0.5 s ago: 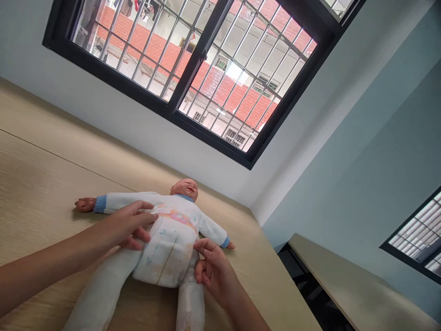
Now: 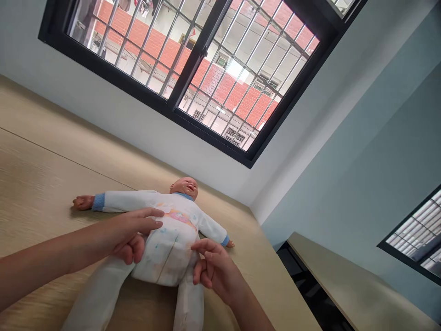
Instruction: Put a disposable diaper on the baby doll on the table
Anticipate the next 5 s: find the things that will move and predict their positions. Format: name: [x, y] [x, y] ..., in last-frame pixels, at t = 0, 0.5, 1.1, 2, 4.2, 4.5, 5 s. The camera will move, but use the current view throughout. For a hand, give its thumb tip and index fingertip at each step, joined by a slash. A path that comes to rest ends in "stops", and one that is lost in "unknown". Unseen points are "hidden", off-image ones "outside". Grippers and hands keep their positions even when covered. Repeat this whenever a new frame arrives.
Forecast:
right hand: [204, 250]/[194, 248] [197, 269]/[189, 260] [186, 289]/[178, 259] [183, 282]/[178, 273] [172, 289]/[170, 277] [194, 260]/[193, 249] [195, 256]/[188, 251]

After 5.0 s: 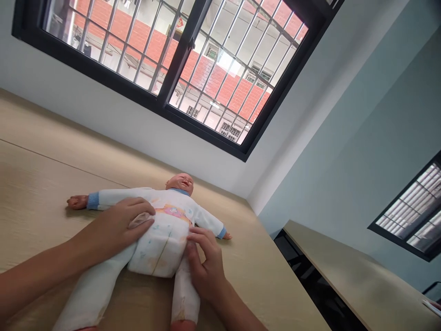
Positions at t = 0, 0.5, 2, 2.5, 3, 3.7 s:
left hand: [155, 217]/[155, 218] [158, 240]/[173, 221] [159, 203]/[150, 212] stops
right hand: [192, 244]/[185, 240] [181, 217]/[185, 219] [186, 223]/[191, 223] [190, 229]/[187, 225] [194, 214]/[193, 216] [188, 216]/[189, 218]

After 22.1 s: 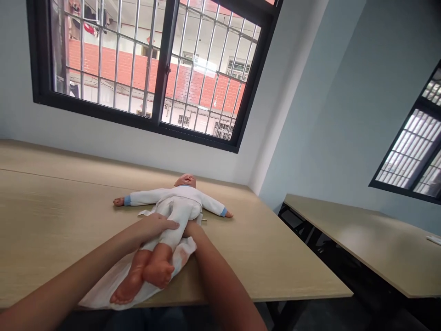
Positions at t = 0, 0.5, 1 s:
white printed disposable diaper: [162, 253] [162, 253] [171, 254]

